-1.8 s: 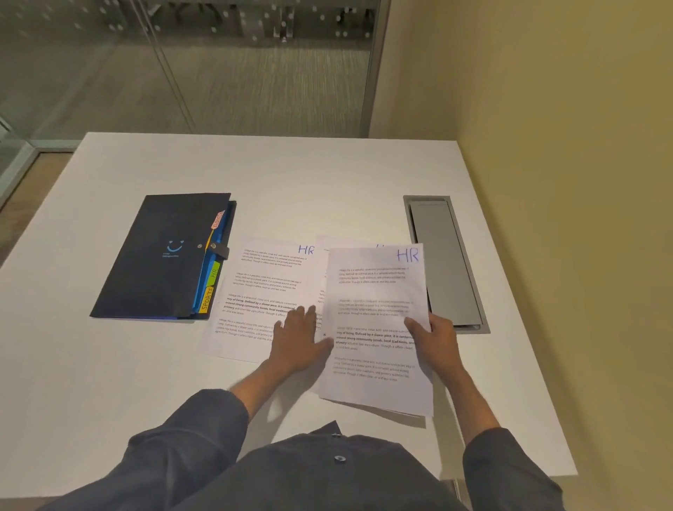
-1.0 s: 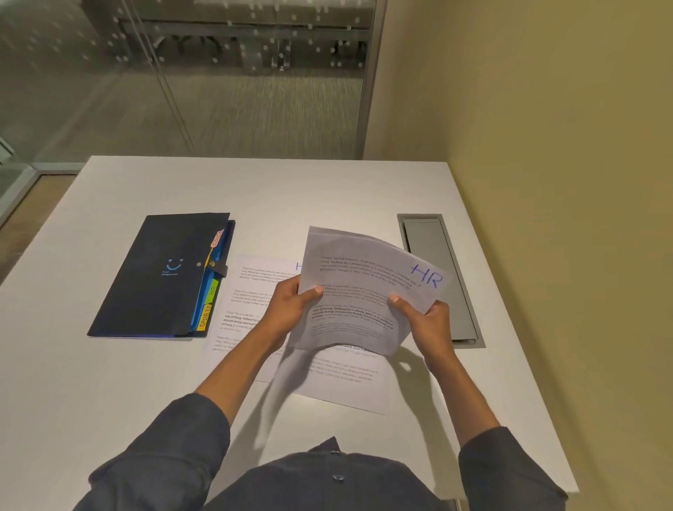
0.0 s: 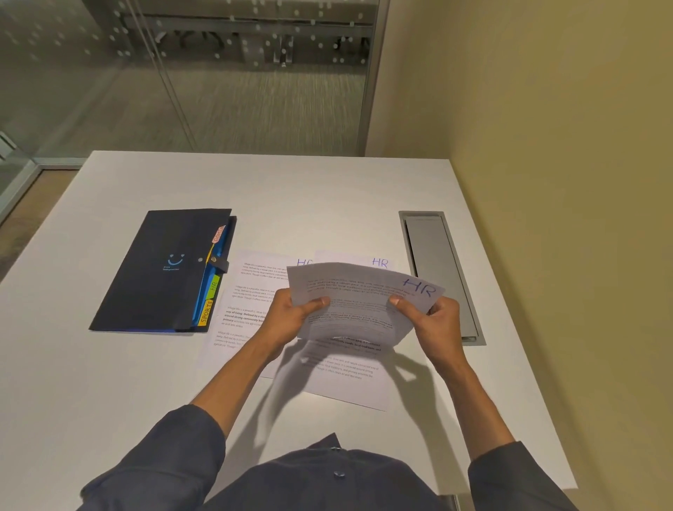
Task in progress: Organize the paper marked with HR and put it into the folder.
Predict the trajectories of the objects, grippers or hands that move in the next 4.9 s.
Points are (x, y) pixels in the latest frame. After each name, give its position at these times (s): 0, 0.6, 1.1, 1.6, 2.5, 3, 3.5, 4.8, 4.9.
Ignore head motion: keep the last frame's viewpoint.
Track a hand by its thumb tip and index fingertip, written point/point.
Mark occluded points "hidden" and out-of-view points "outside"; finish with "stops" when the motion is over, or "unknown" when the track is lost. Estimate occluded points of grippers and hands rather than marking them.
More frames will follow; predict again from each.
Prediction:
stack of HR papers: (357, 306) (339, 307) (317, 309) (294, 311) (289, 302) (289, 300) (291, 316) (342, 288) (342, 293)
printed sheet marked HR: (344, 363) (344, 363) (344, 363) (360, 331) (381, 296) (394, 276) (361, 303) hidden hidden
left hand: (327, 300)/(329, 287) (313, 296)/(314, 289) (288, 319)/(285, 306) (266, 320)/(264, 306) (257, 313)/(254, 298) (266, 311)/(264, 295) (303, 311)/(306, 294) (312, 295)/(313, 281) (316, 294)/(316, 280)
right hand: (394, 302)/(396, 290) (376, 309)/(373, 304) (381, 310)/(399, 314) (360, 333)/(396, 329) (417, 294)/(417, 290) (434, 273)/(436, 263) (403, 300)/(403, 288) (373, 297)/(376, 284) (373, 298)/(378, 283)

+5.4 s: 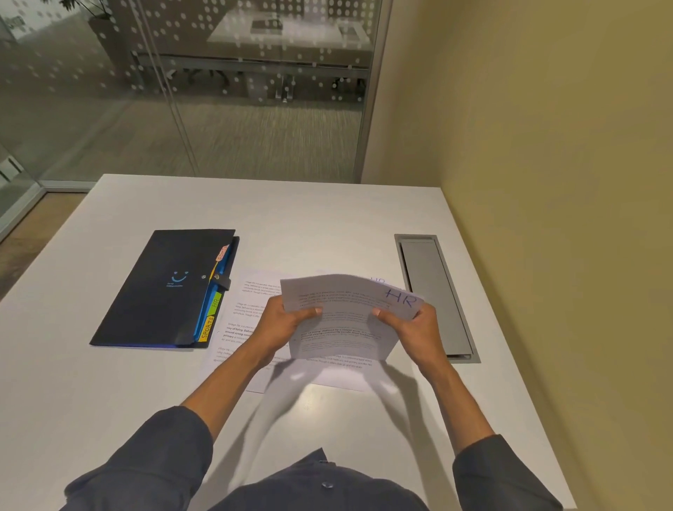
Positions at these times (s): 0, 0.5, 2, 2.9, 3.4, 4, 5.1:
stack of HR papers: (343, 318) (343, 325) (300, 322) (282, 303) (282, 305) (333, 296) (341, 318)
printed sheet marked HR: (343, 369) (343, 369) (360, 326) (392, 284) (351, 294) (344, 288) hidden
left hand: (319, 310)/(321, 295) (312, 334)/(316, 324) (271, 332)/(270, 317) (254, 314)/(252, 301) (285, 312)/(287, 297) (294, 298)/(294, 283) (317, 304)/(318, 294)
right hand: (376, 312)/(379, 299) (375, 340)/(375, 329) (361, 345)/(392, 341) (444, 295)/(449, 289) (391, 312)/(391, 306) (375, 315)/(377, 297) (365, 302)/(374, 290)

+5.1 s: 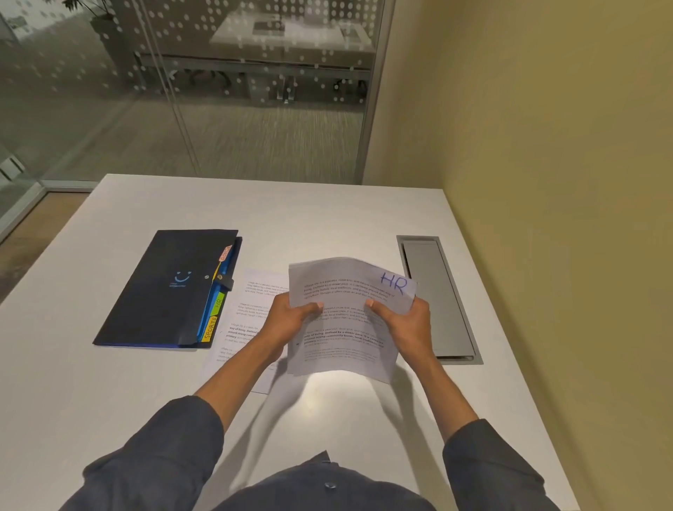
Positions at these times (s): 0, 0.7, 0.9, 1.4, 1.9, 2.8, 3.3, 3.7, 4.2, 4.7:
stack of HR papers: (345, 318) (351, 318) (354, 320) (357, 328) (356, 327) (336, 317) (299, 296) (236, 301) (195, 305) (210, 309)
printed sheet marked HR: (250, 325) (250, 325) (250, 325) (250, 325) (250, 325) (250, 325) (250, 325) (250, 325) (230, 300) (235, 290)
left hand: (321, 304)/(322, 295) (328, 312)/(328, 297) (334, 317)/(332, 300) (339, 321)/(338, 306) (334, 321)/(334, 306) (309, 306)/(307, 297) (264, 307)/(269, 295) (198, 316)/(204, 303) (157, 322)/(164, 307) (173, 324)/(178, 310)
right hand: (369, 302)/(377, 290) (379, 316)/(386, 303) (382, 315)/(389, 302) (386, 318)/(393, 307) (386, 321)/(396, 304) (372, 313)/(368, 310) (343, 287)/(336, 291) (296, 334)/(318, 343) (265, 345)/(300, 343) (294, 339)/(302, 333)

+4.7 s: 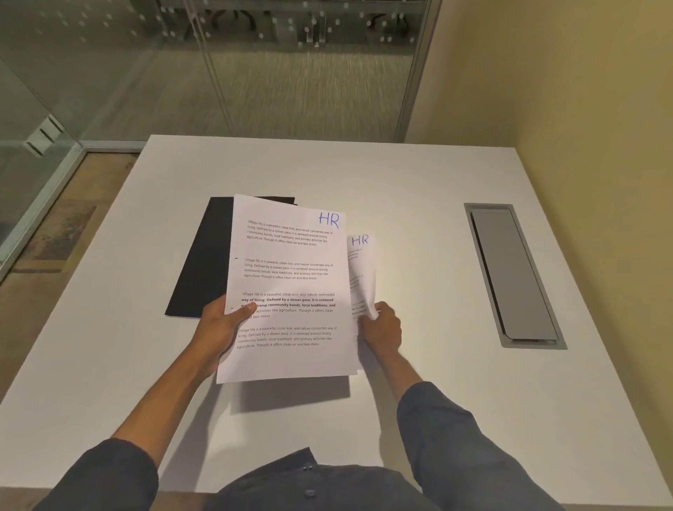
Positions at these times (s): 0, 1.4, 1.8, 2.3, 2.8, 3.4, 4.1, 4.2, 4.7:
stack of HR papers: (289, 289) (442, 288) (449, 292) (447, 279) (443, 302) (452, 304) (485, 298) (488, 294) (455, 293)
printed sheet marked HR: (360, 287) (644, 349) outside hidden hidden hidden hidden hidden hidden
left hand: (254, 304)/(257, 289) (410, 303)/(413, 290) (393, 269)/(420, 276) (403, 285)/(411, 276) (407, 278)/(405, 263) (414, 283)/(418, 273) (421, 307)/(402, 252) (430, 298)/(391, 243) (409, 263)/(415, 253)
right hand: (367, 317)/(373, 311) (499, 301)/(503, 287) (495, 288)/(504, 283) (488, 278)/(484, 269) (482, 279)/(484, 269) (496, 287)/(494, 283) (530, 282)/(531, 279) (535, 277)/(534, 273) (496, 275)/(493, 271)

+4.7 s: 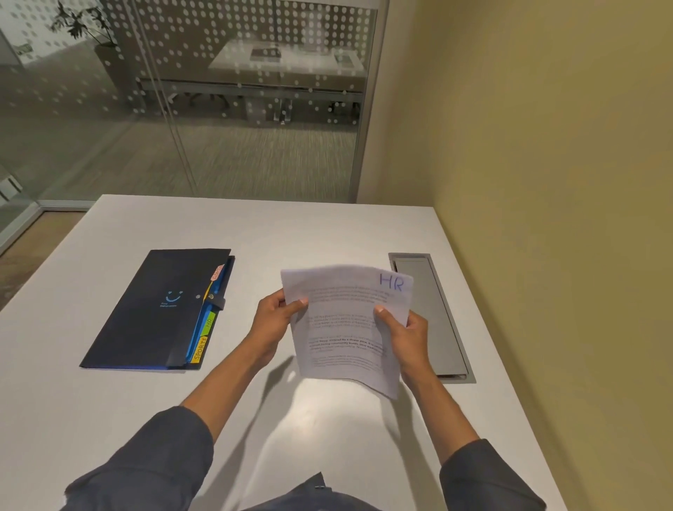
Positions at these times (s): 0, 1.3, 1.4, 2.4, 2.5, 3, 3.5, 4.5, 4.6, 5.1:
stack of HR papers: (345, 327) (334, 325) (334, 328) (313, 299) (328, 298) (326, 315) (324, 328) (328, 323) (329, 326) (344, 305)
left hand: (304, 301)/(310, 291) (306, 301)/(307, 296) (307, 309)/(308, 302) (255, 283)/(257, 277) (240, 276)/(246, 272) (275, 321)/(276, 315) (279, 335)/(277, 320) (292, 298)/(304, 297) (292, 288)/(300, 288) (292, 311)/(291, 311)
right hand: (378, 309)/(376, 305) (363, 310)/(367, 303) (365, 315)/(367, 307) (364, 329)/(368, 317) (376, 323)/(377, 314) (371, 331)/(367, 333) (368, 342)/(374, 324) (365, 317)/(371, 330) (362, 314)/(367, 329) (382, 309)/(380, 303)

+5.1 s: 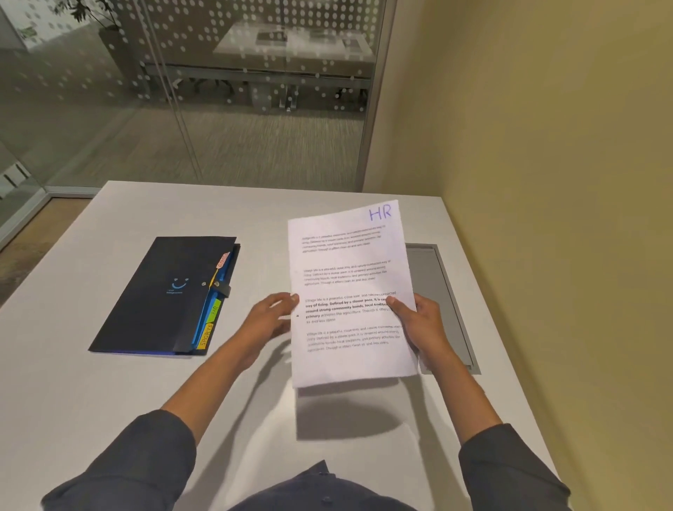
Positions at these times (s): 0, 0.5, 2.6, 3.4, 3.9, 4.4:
stack of HR papers: (350, 295) (337, 304) (293, 299) (290, 298) (288, 301) (284, 298)
left hand: (298, 299)/(296, 299) (289, 325)/(294, 308) (237, 288)/(229, 282) (205, 315)/(178, 296) (204, 324)/(170, 291) (206, 324)/(171, 295)
right hand: (388, 299)/(386, 293) (367, 313)/(365, 306) (315, 309)/(313, 303) (313, 309)/(312, 302) (311, 312)/(310, 304) (307, 309)/(306, 301)

